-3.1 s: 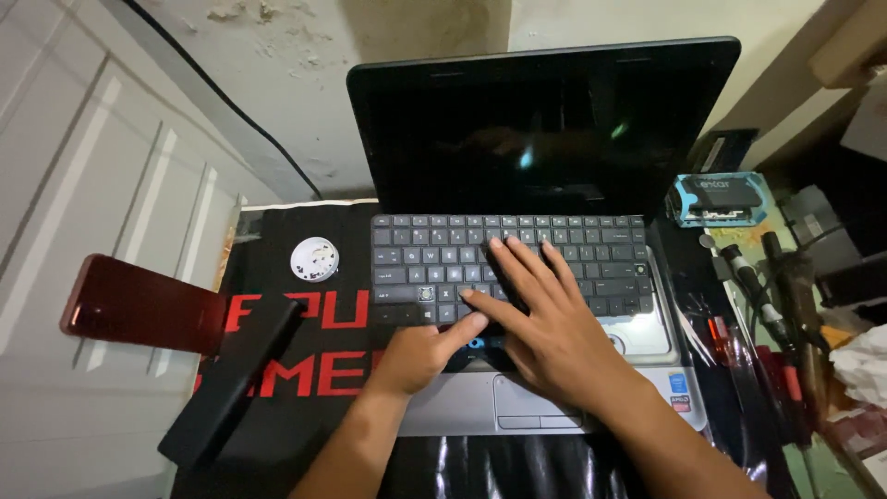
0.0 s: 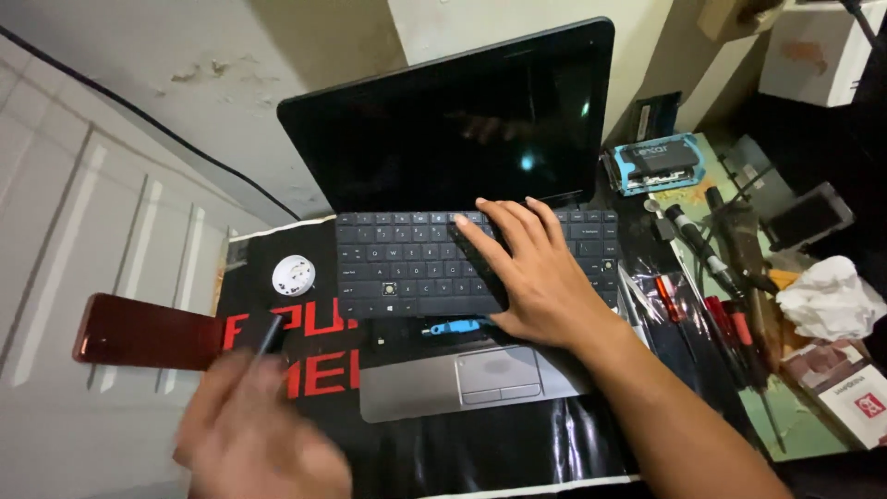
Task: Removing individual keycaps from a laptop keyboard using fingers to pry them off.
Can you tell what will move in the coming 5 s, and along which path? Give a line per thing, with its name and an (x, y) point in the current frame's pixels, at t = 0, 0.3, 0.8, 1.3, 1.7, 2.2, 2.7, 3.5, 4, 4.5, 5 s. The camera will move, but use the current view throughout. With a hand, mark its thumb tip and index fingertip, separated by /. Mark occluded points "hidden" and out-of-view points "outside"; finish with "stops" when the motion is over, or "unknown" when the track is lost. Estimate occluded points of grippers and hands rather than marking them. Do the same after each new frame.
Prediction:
black laptop keyboard: (475, 263) (479, 254) (478, 260) (460, 254) (464, 257) (464, 259) (461, 258) stops
left hand: (268, 388)/(264, 358) (384, 299)/(413, 344) (420, 291)/(443, 284) (401, 285)/(418, 256) (402, 287)/(428, 267) (408, 294)/(424, 275) (405, 291)/(410, 252) (399, 290)/(407, 259) stops
right hand: (483, 309)/(461, 220) (489, 301)/(478, 206) (484, 315)/(465, 219) (469, 294)/(426, 279) (468, 296)/(423, 276) (466, 301)/(416, 280) (467, 304)/(416, 281) (465, 298)/(420, 278) stops

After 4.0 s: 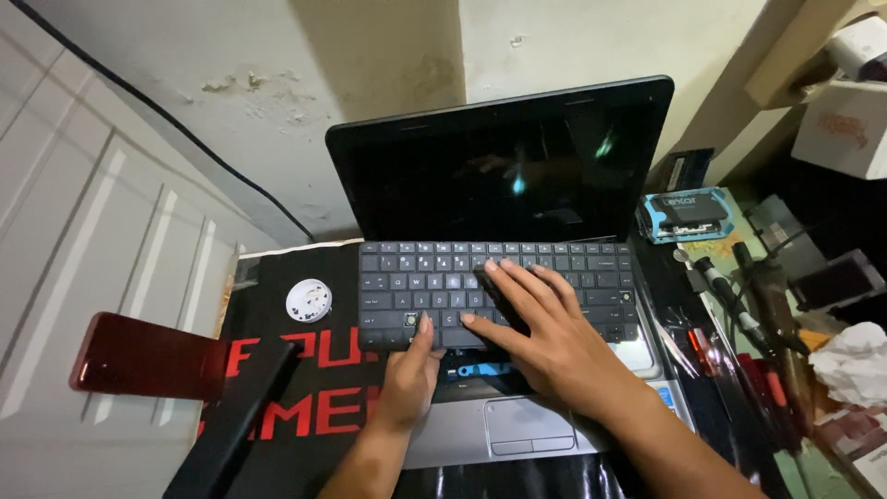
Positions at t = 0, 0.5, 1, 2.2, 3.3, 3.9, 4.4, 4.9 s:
black laptop keyboard: (495, 295) (495, 295) (496, 295) (491, 292) (483, 288) (483, 288) (476, 286) (476, 285)
left hand: (427, 322)/(428, 282) (428, 323)/(425, 283) (427, 324)/(430, 288) (420, 323)/(421, 286) (409, 321)/(403, 283) (406, 313)/(434, 283) (395, 311)/(426, 285) (397, 310)/(455, 292)
right hand: (512, 336)/(466, 318) (510, 338)/(467, 318) (510, 340)/(465, 318) (514, 333)/(474, 317) (509, 331)/(485, 313) (505, 334)/(485, 314) (523, 323)/(498, 301) (512, 328)/(494, 306)

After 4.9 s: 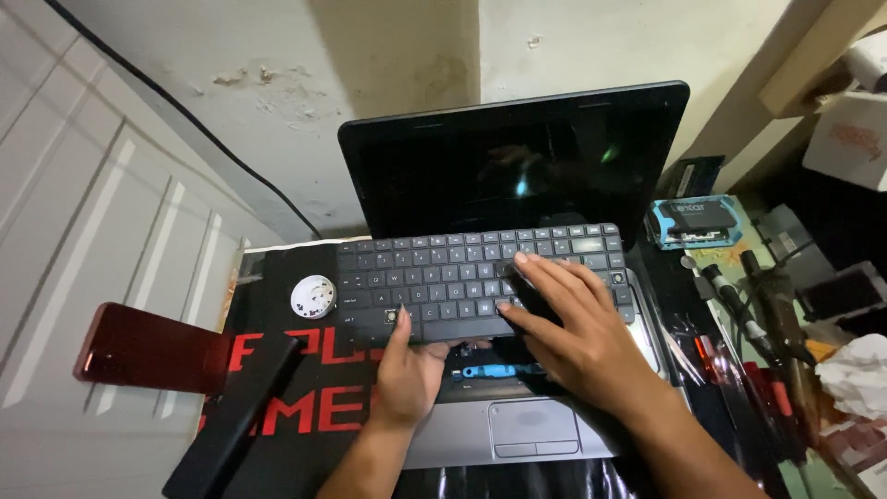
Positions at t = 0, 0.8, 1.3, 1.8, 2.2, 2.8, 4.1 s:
left hand: (404, 308)/(462, 292) (393, 308)/(445, 273) (421, 320)/(462, 302) (471, 340)/(469, 316) (477, 339)/(481, 329) (473, 339)/(477, 327) (473, 335)/(493, 325)
right hand: (519, 329)/(503, 306) (515, 331)/(501, 306) (508, 327)/(509, 313) (506, 326)/(506, 310) (507, 324)/(506, 311) (507, 325)/(511, 322) (507, 331)/(511, 330)

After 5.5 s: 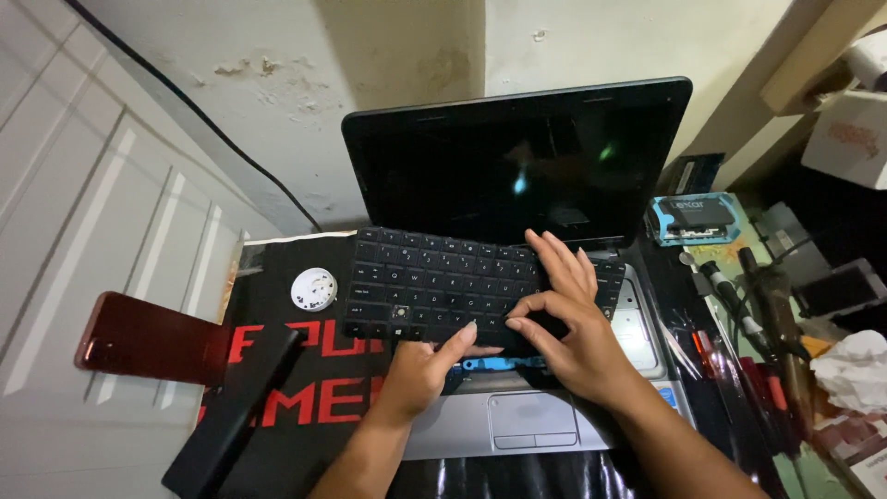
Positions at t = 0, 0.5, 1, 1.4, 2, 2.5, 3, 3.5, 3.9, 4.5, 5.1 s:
black laptop keyboard: (480, 292) (479, 288) (471, 282) (455, 273) (456, 274) (454, 272) (459, 276) (457, 270) stops
left hand: (473, 330)/(498, 326) (473, 326)/(482, 292) (450, 319)/(444, 285) (425, 314)/(436, 345) (425, 313)/(418, 357) (425, 309)/(428, 291) (432, 313)/(426, 273) (439, 320)/(427, 324) (431, 305)/(425, 266) (438, 307)/(420, 264) (437, 307)/(448, 305)
right hand: (508, 322)/(513, 324) (508, 325)/(510, 325) (659, 230)/(660, 230) (616, 286)/(612, 286) (611, 287)/(608, 288) (641, 248)/(637, 246) (702, 413)/(715, 479) (578, 316)/(573, 305) (499, 333)/(490, 296) (541, 300)/(491, 286) (529, 301)/(502, 289)

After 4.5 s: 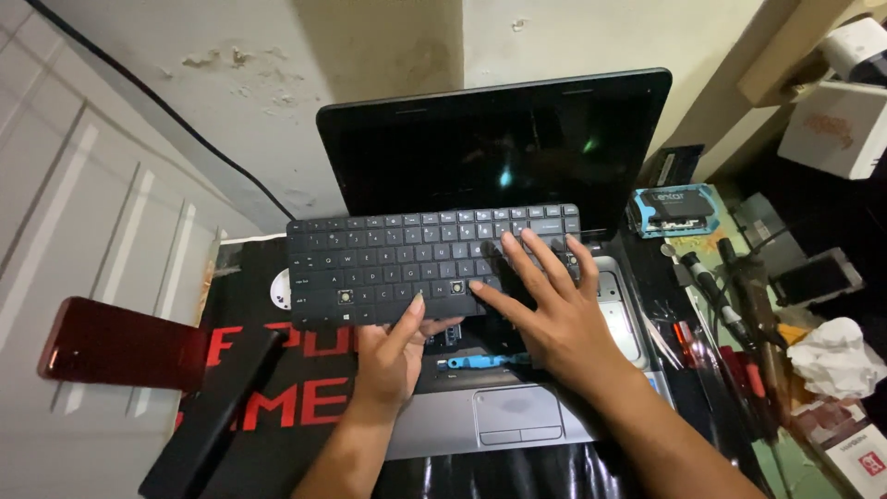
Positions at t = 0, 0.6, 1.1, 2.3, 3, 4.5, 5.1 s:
black laptop keyboard: (438, 265) (437, 264) (438, 264) (432, 263) (415, 259) (409, 258) (409, 256)
left hand: (421, 304)/(403, 260) (420, 304)/(431, 302) (420, 303)/(409, 261) (412, 302)/(426, 329) (397, 298)/(384, 344) (382, 296)/(383, 284) (394, 299)/(383, 271)
right hand: (525, 295)/(474, 281) (513, 295)/(485, 285) (514, 296)/(488, 284) (520, 295)/(504, 279) (528, 288)/(520, 271) (563, 270)/(551, 254) (548, 266)/(536, 290)

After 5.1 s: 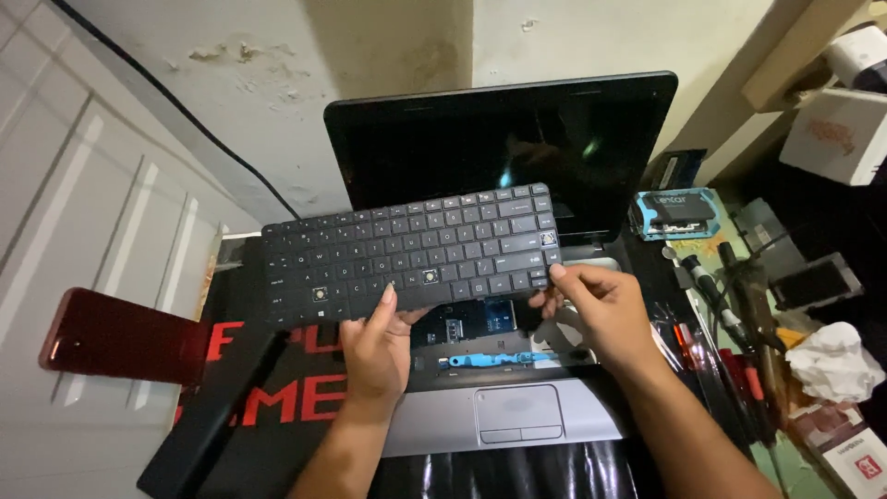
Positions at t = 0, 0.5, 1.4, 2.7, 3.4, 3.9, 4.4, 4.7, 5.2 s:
black laptop keyboard: (412, 255) (411, 255) (385, 273) (369, 265) (364, 268) (364, 270) stops
left hand: (396, 297)/(385, 270) (392, 301)/(380, 274) (407, 307)/(376, 262) (420, 310)/(410, 296) (421, 305)/(403, 357) (422, 304)/(417, 329) (421, 302)/(401, 360) (417, 299)/(398, 352) (414, 298)/(399, 357)
right hand: (551, 268)/(539, 291) (550, 269)/(535, 292) (530, 300)/(519, 343) (525, 336)/(518, 336) (514, 335)/(516, 324) (515, 334)/(517, 327) (516, 329)/(518, 321) (515, 328)/(516, 317) (511, 319)/(505, 297)

